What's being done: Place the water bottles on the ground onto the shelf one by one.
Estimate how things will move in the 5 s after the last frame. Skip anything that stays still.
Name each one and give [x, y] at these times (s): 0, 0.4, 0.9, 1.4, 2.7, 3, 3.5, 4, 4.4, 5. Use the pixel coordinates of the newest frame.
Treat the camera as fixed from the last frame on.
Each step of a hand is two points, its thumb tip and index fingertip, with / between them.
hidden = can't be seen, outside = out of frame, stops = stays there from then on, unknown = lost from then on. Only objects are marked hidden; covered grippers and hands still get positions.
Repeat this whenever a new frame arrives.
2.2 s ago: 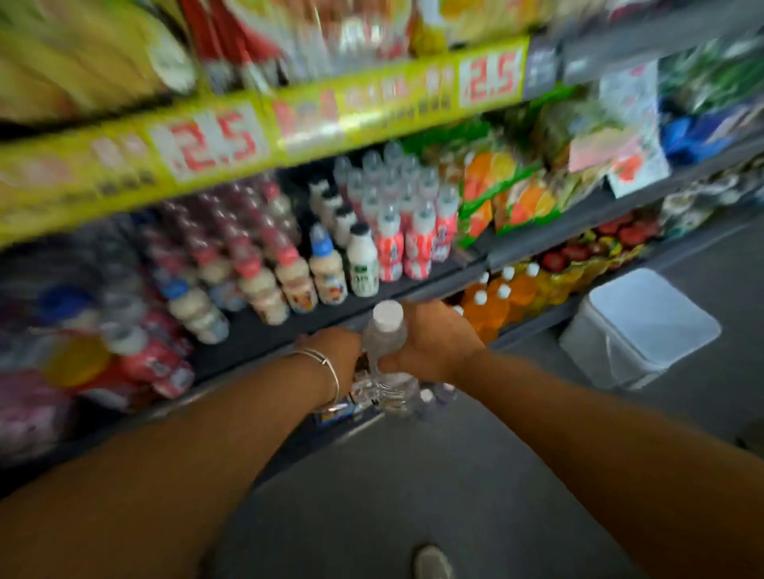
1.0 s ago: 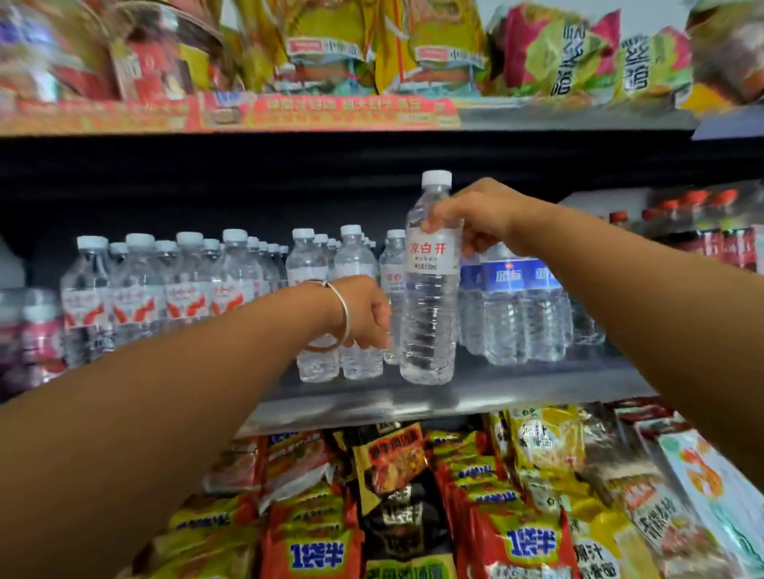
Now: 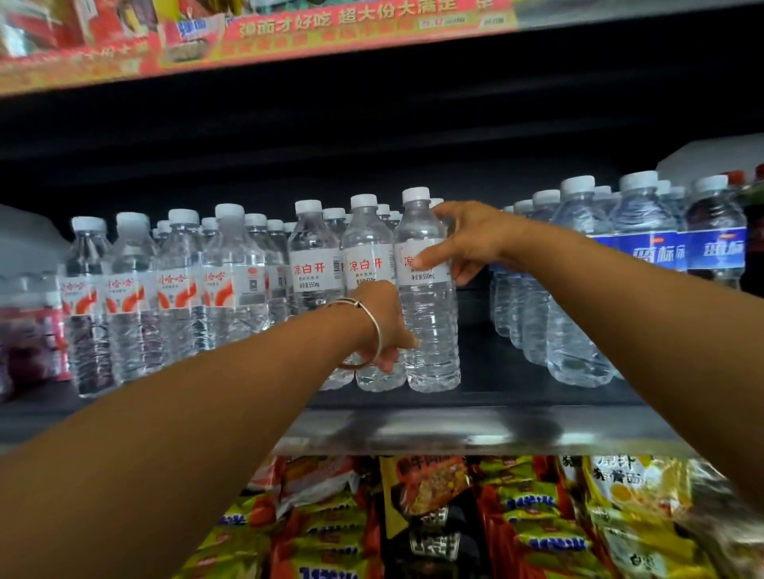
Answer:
clear water bottle with white label and red lettering: [426, 293] [425, 287] [425, 275] stops
left hand: [421, 342]/[401, 346] [423, 341]/[409, 345] [471, 420]/[471, 407] outside outside outside outside outside outside outside
right hand: [412, 269]/[426, 212] [411, 268]/[427, 219] [500, 367]/[495, 330] outside outside outside outside outside outside outside

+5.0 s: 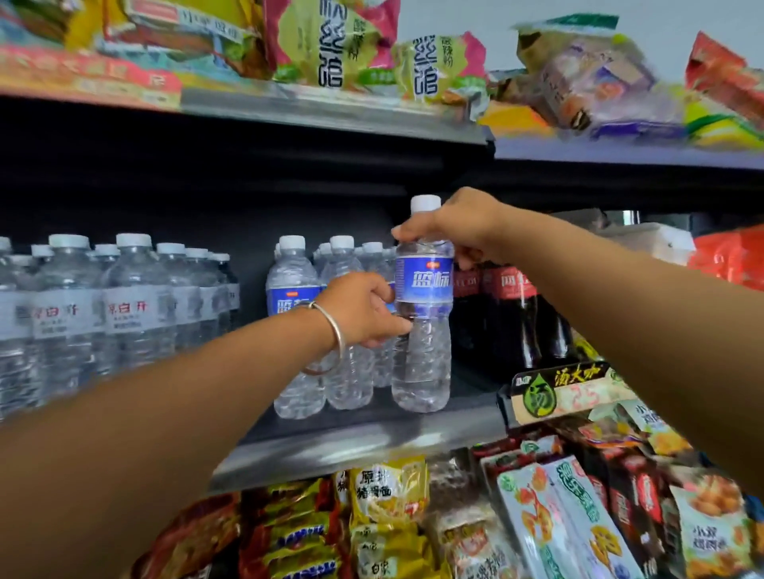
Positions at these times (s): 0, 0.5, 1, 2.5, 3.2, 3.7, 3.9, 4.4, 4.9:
clear water bottle with blue label: [424, 307] [403, 318] [394, 320] hidden hidden hidden hidden [392, 319] [392, 319]
clear water bottle with blue label: outside outside outside outside outside outside outside outside [451, 453]
left hand: [412, 326]/[398, 303] [388, 345]/[379, 338] [385, 365]/[378, 356] outside outside outside outside outside [412, 428]/[418, 393]
right hand: [391, 234]/[429, 244] [371, 266]/[411, 262] [363, 257]/[397, 273] outside outside outside outside outside [412, 372]/[462, 385]

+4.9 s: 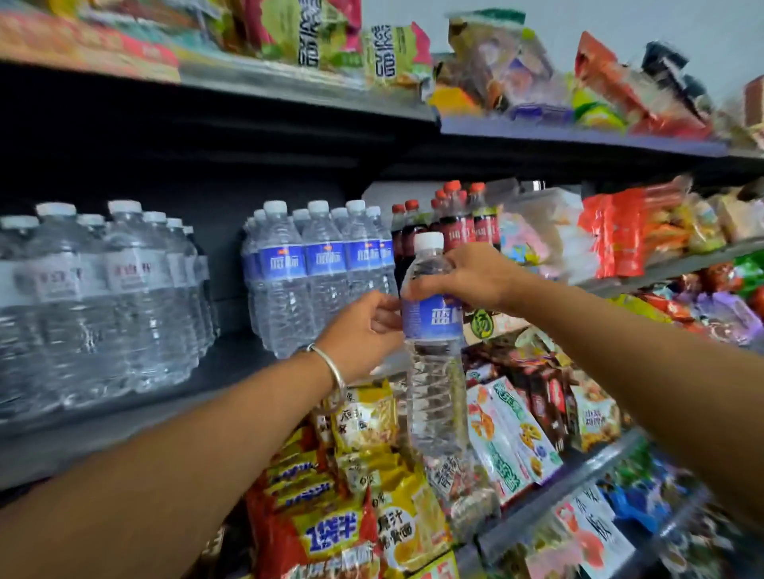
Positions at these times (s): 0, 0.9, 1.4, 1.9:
clear water bottle with blue label: [434, 344] [408, 262] stops
left hand: [404, 335]/[406, 310] [376, 268]/[377, 256] [373, 270]/[375, 260] [371, 273]/[375, 262]
right hand: [404, 291]/[441, 294] [375, 233]/[402, 239] [386, 259]/[390, 246] [383, 260]/[398, 241]

